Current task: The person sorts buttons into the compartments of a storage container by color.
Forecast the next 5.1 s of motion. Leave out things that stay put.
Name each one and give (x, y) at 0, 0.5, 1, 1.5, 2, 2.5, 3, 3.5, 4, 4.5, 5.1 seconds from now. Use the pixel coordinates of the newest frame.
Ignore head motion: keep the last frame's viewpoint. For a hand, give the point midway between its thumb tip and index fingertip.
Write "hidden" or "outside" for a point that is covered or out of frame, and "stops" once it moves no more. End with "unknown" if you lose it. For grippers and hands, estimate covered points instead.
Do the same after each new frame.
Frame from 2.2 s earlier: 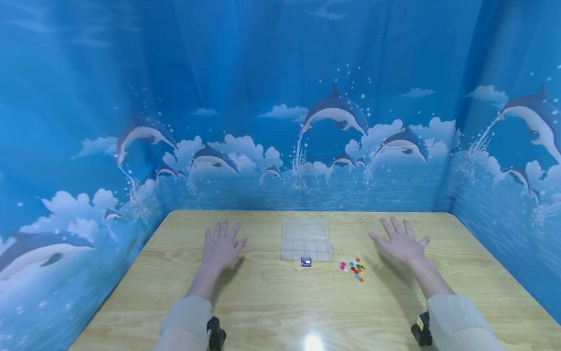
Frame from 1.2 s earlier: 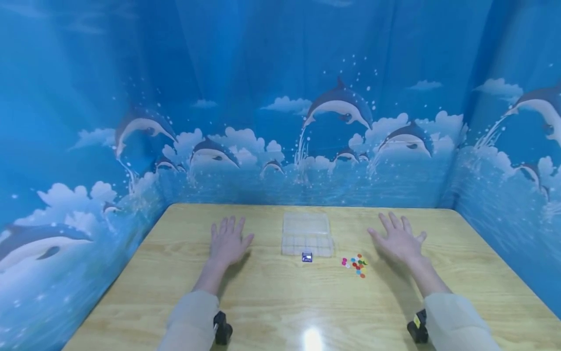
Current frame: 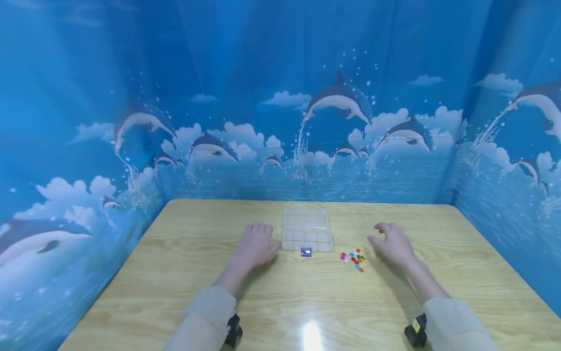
left hand: (274, 236) (283, 242) (286, 244) (285, 246) (284, 246) stops
right hand: (372, 231) (364, 235) (364, 238) (369, 242) (371, 246) (371, 245) (370, 247) (366, 253) (364, 256) (365, 254) (366, 244)

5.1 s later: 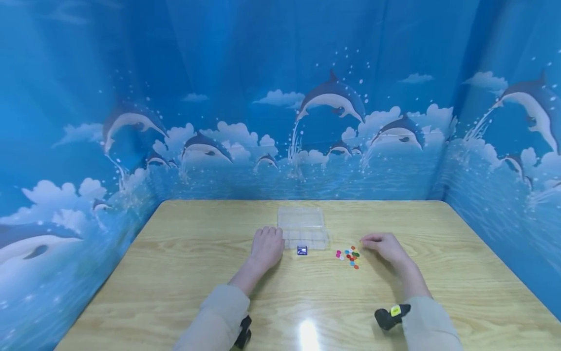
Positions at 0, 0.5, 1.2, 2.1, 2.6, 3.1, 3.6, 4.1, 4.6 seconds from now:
yellow button: (360, 243) (353, 232) (335, 226) (302, 221) (294, 223) (289, 225) (288, 225) (287, 226) hidden
right hand: (361, 242) (352, 230) (335, 225) (302, 219) (294, 222) (289, 223) stops

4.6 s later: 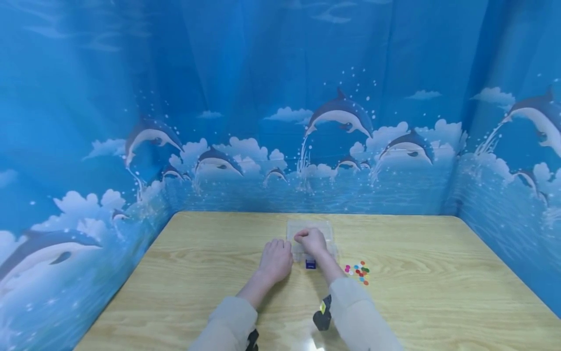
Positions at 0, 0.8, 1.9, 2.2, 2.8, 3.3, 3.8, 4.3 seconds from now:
right hand: (295, 238) (308, 232) (347, 238) (357, 242) (367, 255) (365, 264) stops

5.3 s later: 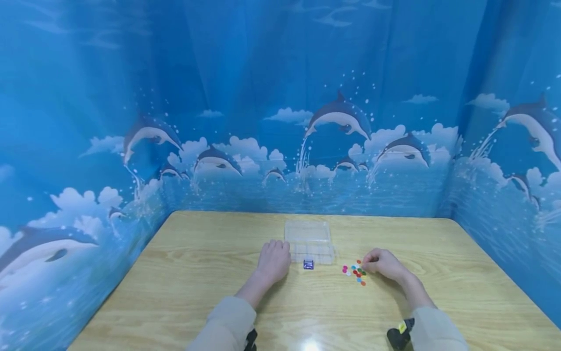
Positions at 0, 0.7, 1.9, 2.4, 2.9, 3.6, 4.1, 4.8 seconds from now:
yellow button: (362, 264) (365, 257) (345, 244) (333, 240) (323, 235) (313, 233) (305, 234) (298, 236)
right hand: (363, 266) (364, 256) (344, 242) (331, 239) (323, 235) (314, 231) (305, 232) (298, 234)

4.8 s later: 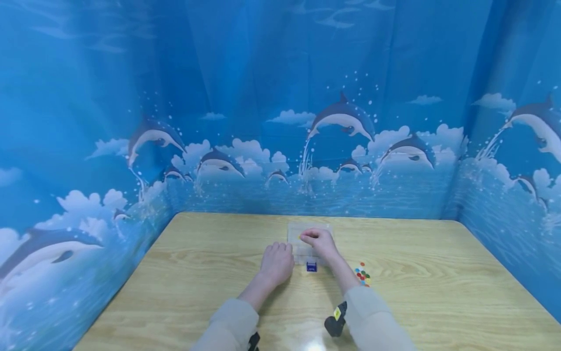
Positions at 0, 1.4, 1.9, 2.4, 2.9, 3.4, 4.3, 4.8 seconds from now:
right hand: (301, 236) (296, 239) (296, 240) (297, 238) (302, 235) (312, 235) (341, 241) (357, 246)

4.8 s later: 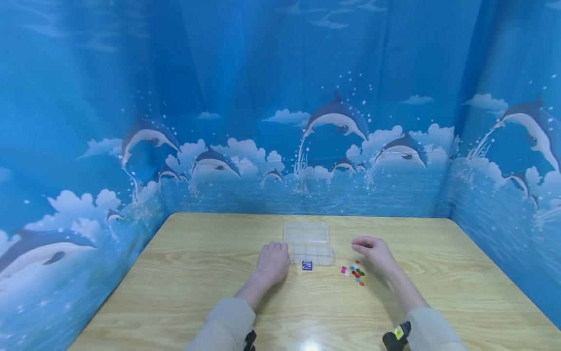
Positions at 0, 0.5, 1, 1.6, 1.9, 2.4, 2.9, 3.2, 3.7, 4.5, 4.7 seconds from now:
yellow button: hidden (361, 276) (361, 276) (361, 276) (361, 276) (361, 276) (362, 277) (362, 277) (363, 277) (361, 267) (360, 263)
right hand: (352, 244) (362, 255) (362, 269) (363, 276) (363, 277) (362, 278) (362, 279) (363, 279) (365, 280) (361, 268) (360, 263)

